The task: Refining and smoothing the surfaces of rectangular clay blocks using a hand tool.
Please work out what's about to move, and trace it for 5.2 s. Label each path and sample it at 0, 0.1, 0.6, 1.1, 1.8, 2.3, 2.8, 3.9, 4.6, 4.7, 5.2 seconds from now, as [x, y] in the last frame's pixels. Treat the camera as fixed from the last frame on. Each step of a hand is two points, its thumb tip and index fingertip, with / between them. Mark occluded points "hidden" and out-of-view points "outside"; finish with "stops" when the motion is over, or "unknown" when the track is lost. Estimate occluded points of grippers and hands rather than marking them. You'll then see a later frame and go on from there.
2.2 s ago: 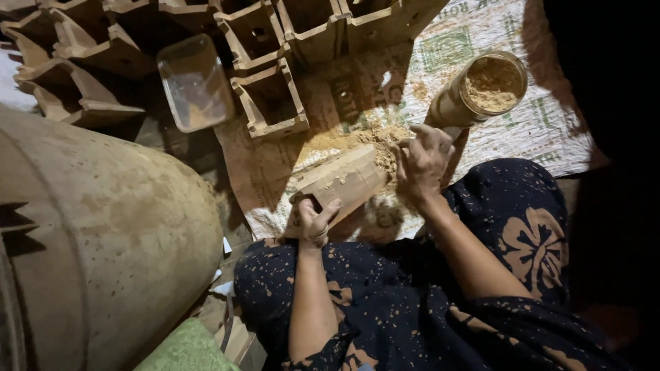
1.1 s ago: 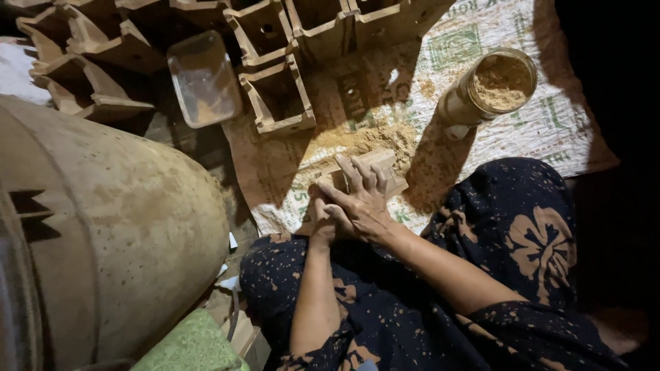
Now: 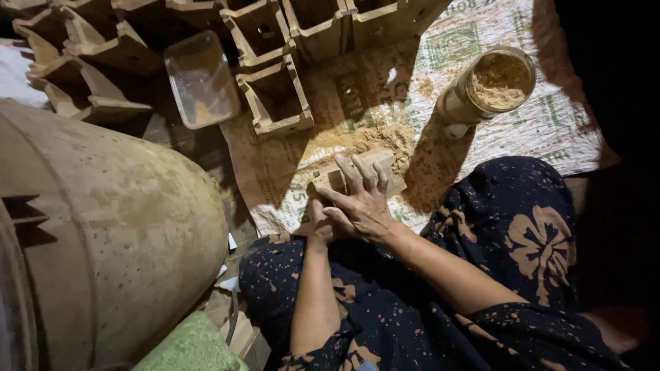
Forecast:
left hand: [344, 199]/[340, 197] [345, 200]/[340, 197] [347, 204]/[338, 191] [349, 211]/[336, 188] [338, 205]/[337, 204] [348, 202]/[342, 203] [339, 203]/[336, 204] [348, 203]/[330, 208] [340, 206]/[331, 206] [343, 207]/[335, 206] [344, 205]/[336, 204]
right hand: [324, 207]/[322, 188] [324, 206]/[323, 187] [324, 208]/[318, 187] [325, 207]/[320, 187] [345, 197]/[342, 177] [353, 192]/[354, 176] [338, 203]/[334, 183] [386, 168]/[390, 139] [373, 171]/[374, 149] [374, 166]/[375, 152] [403, 140]/[403, 132]

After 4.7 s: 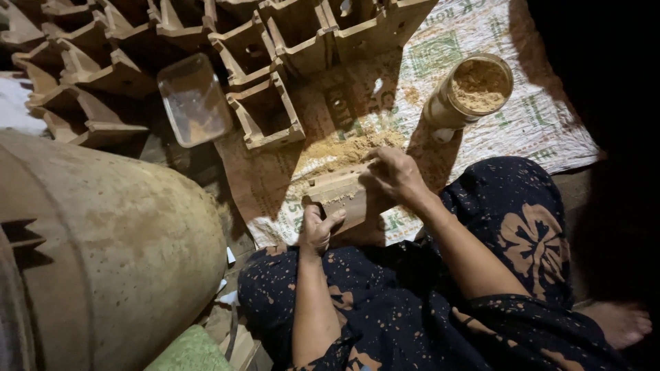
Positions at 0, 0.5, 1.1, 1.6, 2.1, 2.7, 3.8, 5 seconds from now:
left hand: [336, 215]/[329, 214] [338, 214]/[330, 212] [332, 208]/[315, 217] [332, 214]/[314, 216] [332, 213]/[310, 219] [329, 213]/[314, 218] [332, 215]/[322, 214] [325, 217]/[317, 205]
right hand: [364, 173]/[364, 160] [391, 147]/[391, 139] [403, 166]/[392, 161] [380, 173]/[382, 167] [374, 181]/[379, 169] [372, 182]/[378, 166] [405, 161]/[398, 157] [376, 183]/[379, 169]

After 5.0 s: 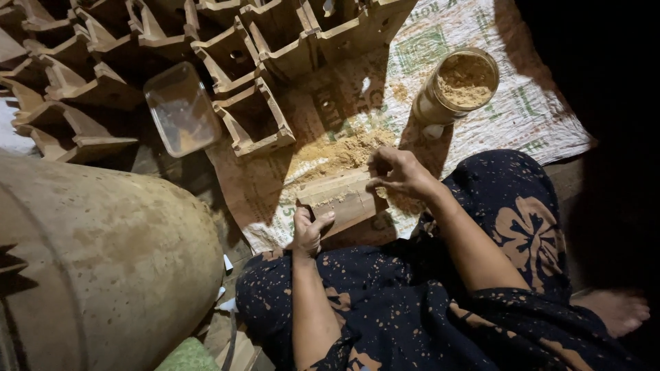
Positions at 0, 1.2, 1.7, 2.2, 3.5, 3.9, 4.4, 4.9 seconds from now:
hollow rectangular tan block: [340, 201] [333, 196] [331, 196] [331, 194] [331, 193] [320, 186] [321, 190] [322, 182]
small white glue bottle: [432, 131] [432, 131] [432, 131] [432, 131] [432, 131] [432, 131] [424, 138] [350, 196]
left hand: [321, 218]/[313, 207] [331, 212]/[320, 217] [334, 211]/[322, 214] [324, 216]/[319, 218] [329, 209]/[316, 223] [317, 203]/[306, 203] [319, 202]/[301, 213] [320, 209]/[307, 217]
right hand: [368, 182]/[370, 168] [341, 203]/[337, 184] [337, 208]/[333, 188] [328, 213]/[322, 190] [336, 211]/[329, 186] [421, 160]/[432, 147] [415, 138]/[431, 137] [356, 198]/[356, 186]

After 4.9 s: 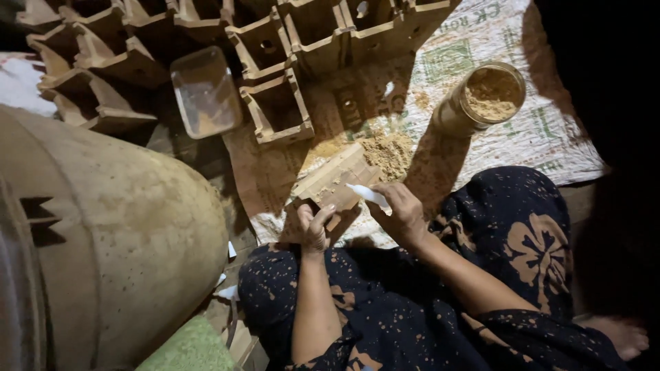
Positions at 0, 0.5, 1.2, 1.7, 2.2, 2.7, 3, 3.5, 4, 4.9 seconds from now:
small white glue bottle: [370, 196] [360, 212] [354, 218] [353, 205] [325, 203] [321, 205] [320, 204] [318, 205] [317, 204] [325, 200]
left hand: [332, 207]/[317, 215] [333, 210]/[323, 208] [337, 211]/[324, 198] [333, 215]/[321, 205] [331, 224]/[322, 215] [352, 223]/[345, 219] [350, 224]/[343, 219] [341, 220]/[334, 216] [350, 211]/[332, 213] [350, 220]/[348, 212]
right hand: [371, 200]/[373, 188] [361, 216]/[367, 207] [354, 225]/[358, 214] [360, 210]/[361, 201] [339, 207]/[338, 199] [335, 207]/[335, 201] [335, 206]/[332, 202] [331, 208]/[330, 205] [330, 208]/[334, 212] [346, 202]/[340, 200]

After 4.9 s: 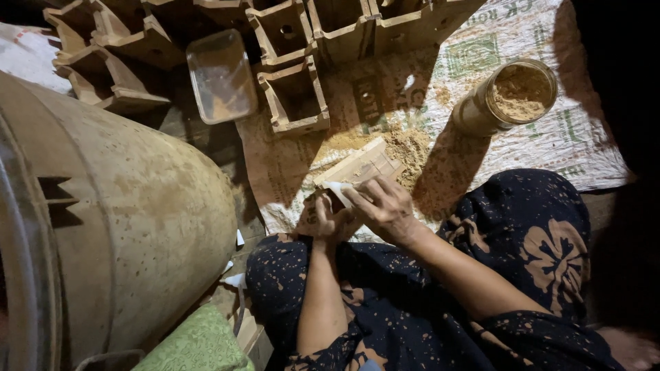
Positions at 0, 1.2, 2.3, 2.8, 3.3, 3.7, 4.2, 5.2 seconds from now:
hollow rectangular tan block: [358, 173] [358, 174] [354, 175] [353, 176] [350, 177] [349, 178] [351, 181] [327, 178]
small white glue bottle: [341, 192] [345, 192] [365, 182] [373, 177] [383, 172] [390, 167] [400, 162] [475, 155]
left hand: [359, 212]/[358, 204] [353, 211]/[339, 207] [345, 211]/[325, 193] [346, 208]/[320, 192] [345, 214]/[330, 197] [343, 210]/[326, 202] [344, 212]/[330, 201] [346, 213]/[339, 216]
right hand: [359, 194]/[353, 192] [353, 196]/[357, 202] [371, 187]/[364, 183] [374, 182]/[372, 177] [385, 176]/[379, 172] [392, 169]/[385, 166] [395, 165]/[395, 161] [453, 164]/[464, 151]

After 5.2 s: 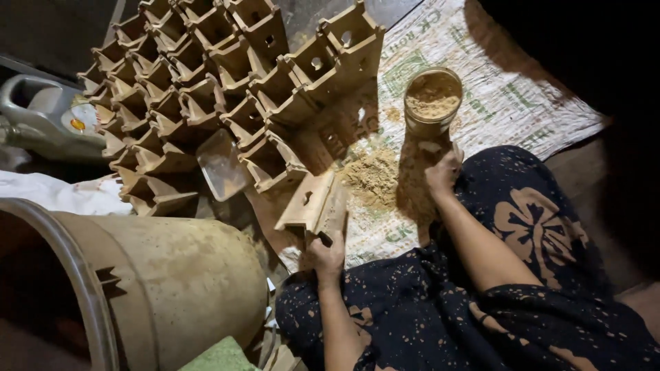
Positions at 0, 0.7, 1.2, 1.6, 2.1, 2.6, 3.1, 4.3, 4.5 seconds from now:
hollow rectangular tan block: [315, 206] [311, 211] [324, 224] [328, 223] [340, 210] [380, 182] [399, 167] [373, 190] [374, 191]
small white glue bottle: [435, 150] [462, 141] [466, 141] [482, 143] stops
left hand: [339, 233]/[334, 237] [331, 236]/[323, 245] [337, 250]/[317, 247] [338, 243]/[315, 243] [338, 226]/[327, 226] [379, 199]/[378, 199] [389, 193]/[375, 183] [349, 210]/[345, 201] [354, 213]/[352, 200]
right hand: [437, 162]/[442, 148] [441, 138]/[459, 132] [468, 141]/[480, 130] [449, 202]/[461, 177] [451, 203]/[455, 199] [464, 154]/[462, 138] [446, 156]/[448, 137] [415, 185]/[413, 176] [415, 188]/[413, 176]

